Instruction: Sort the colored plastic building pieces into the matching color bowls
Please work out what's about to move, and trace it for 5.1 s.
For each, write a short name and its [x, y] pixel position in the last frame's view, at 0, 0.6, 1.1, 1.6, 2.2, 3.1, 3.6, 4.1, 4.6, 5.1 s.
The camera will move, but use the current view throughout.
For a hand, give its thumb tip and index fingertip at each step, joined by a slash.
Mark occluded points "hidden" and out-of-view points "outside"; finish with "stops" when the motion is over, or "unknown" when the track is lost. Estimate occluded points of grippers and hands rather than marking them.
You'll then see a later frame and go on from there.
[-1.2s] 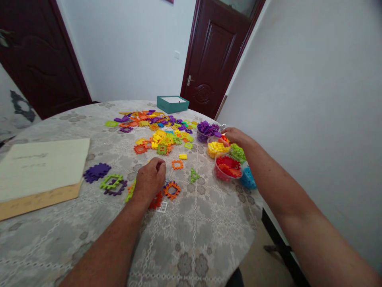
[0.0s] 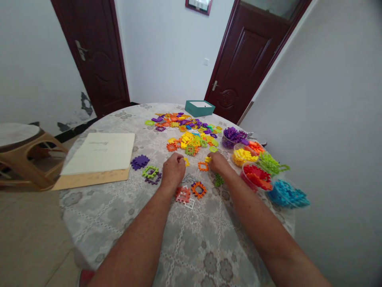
small yellow block: [208, 159] [185, 159] [185, 159] [220, 142] [240, 145] hidden hidden hidden hidden hidden
yellow frame piece: [186, 162] [183, 162] [181, 161] [216, 144] [238, 147] hidden hidden hidden hidden hidden
green lattice square piece: [190, 150] [190, 150] [190, 150] [190, 150] [190, 150] [190, 156] [192, 168] stops
left hand: [182, 160]/[184, 159] [178, 162]/[180, 157] [180, 165]/[181, 157] [182, 166]/[182, 160] [184, 168]/[184, 165] [184, 169]/[184, 165] [185, 170]/[186, 167] [186, 171]/[186, 165] [187, 171]/[186, 165] [189, 170]/[189, 163]
right hand: [211, 162]/[209, 159] [186, 161]/[184, 160] [182, 163]/[183, 162] [218, 148]/[215, 142] [245, 144]/[240, 141] [190, 155]/[191, 145] [202, 179]/[198, 166] [210, 170]/[212, 157] [220, 160]/[218, 155] [213, 166]/[216, 155]

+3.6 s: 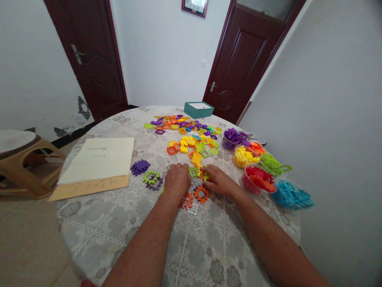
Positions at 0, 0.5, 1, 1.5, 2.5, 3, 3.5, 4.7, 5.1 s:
green lattice square piece: [193, 171] [193, 171] [193, 171] [193, 171] [196, 166] [203, 171] [161, 148] [122, 156] [127, 156]
green triangle piece: [221, 182] [221, 182] [221, 182] [221, 182] [214, 179] [209, 174] hidden hidden hidden
left hand: [187, 173]/[187, 170] [187, 174]/[188, 168] [189, 174]/[188, 168] [191, 174]/[190, 166] [196, 166]/[194, 165] [206, 175]/[207, 170] [165, 152]/[161, 146] [128, 157]/[117, 155] [132, 158]/[123, 155]
right hand: [204, 182]/[200, 169] [212, 172]/[213, 159] [222, 162]/[220, 157] [215, 169]/[217, 157] [216, 183]/[217, 179] [209, 174]/[210, 173] [199, 183]/[195, 182] [153, 182]/[158, 184] [161, 178]/[165, 182]

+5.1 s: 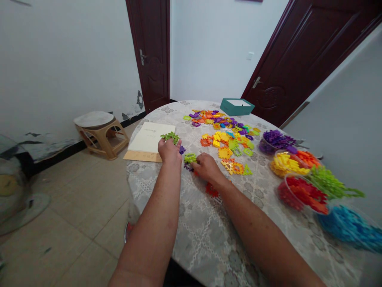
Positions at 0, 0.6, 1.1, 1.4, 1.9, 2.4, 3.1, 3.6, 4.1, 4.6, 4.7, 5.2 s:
green lattice square piece: [171, 138] [229, 160] [234, 164] [236, 164] [234, 166] [235, 166] [236, 164] [267, 158] outside [368, 216] [372, 222] [372, 222]
green square frame piece: [190, 159] [232, 163] hidden hidden hidden hidden hidden hidden hidden hidden hidden hidden
left hand: [174, 140]/[168, 136] [226, 162]/[224, 148] [232, 170]/[231, 156] [234, 173]/[234, 154] [234, 174]/[234, 158] [239, 168]/[237, 159] [240, 168]/[238, 156] [239, 156]/[238, 156] [217, 145]/[217, 144] [216, 146]/[215, 144] [214, 145]/[213, 143] [192, 137]/[190, 133]
right hand: [193, 163]/[196, 167] [233, 168]/[232, 171] [238, 170]/[239, 177] [240, 171]/[242, 178] [242, 168]/[240, 176] [239, 169]/[238, 173] [238, 167]/[240, 159] [267, 164]/[267, 153] outside [381, 219]/[379, 210] outside [241, 192]/[237, 181]

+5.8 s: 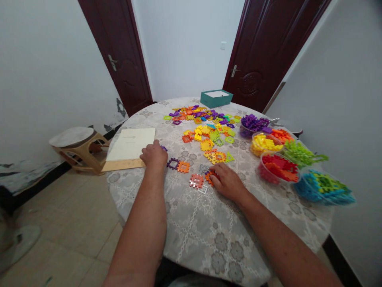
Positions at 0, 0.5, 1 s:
solid purple square piece: [164, 149] [178, 151] [204, 160]
orange square frame piece: [210, 177] [213, 175] [219, 171]
left hand: [162, 150]/[158, 144] [180, 155]/[174, 148] [207, 168]/[203, 156]
right hand: [212, 176]/[210, 172] [217, 172]/[215, 171] [223, 169]/[220, 167]

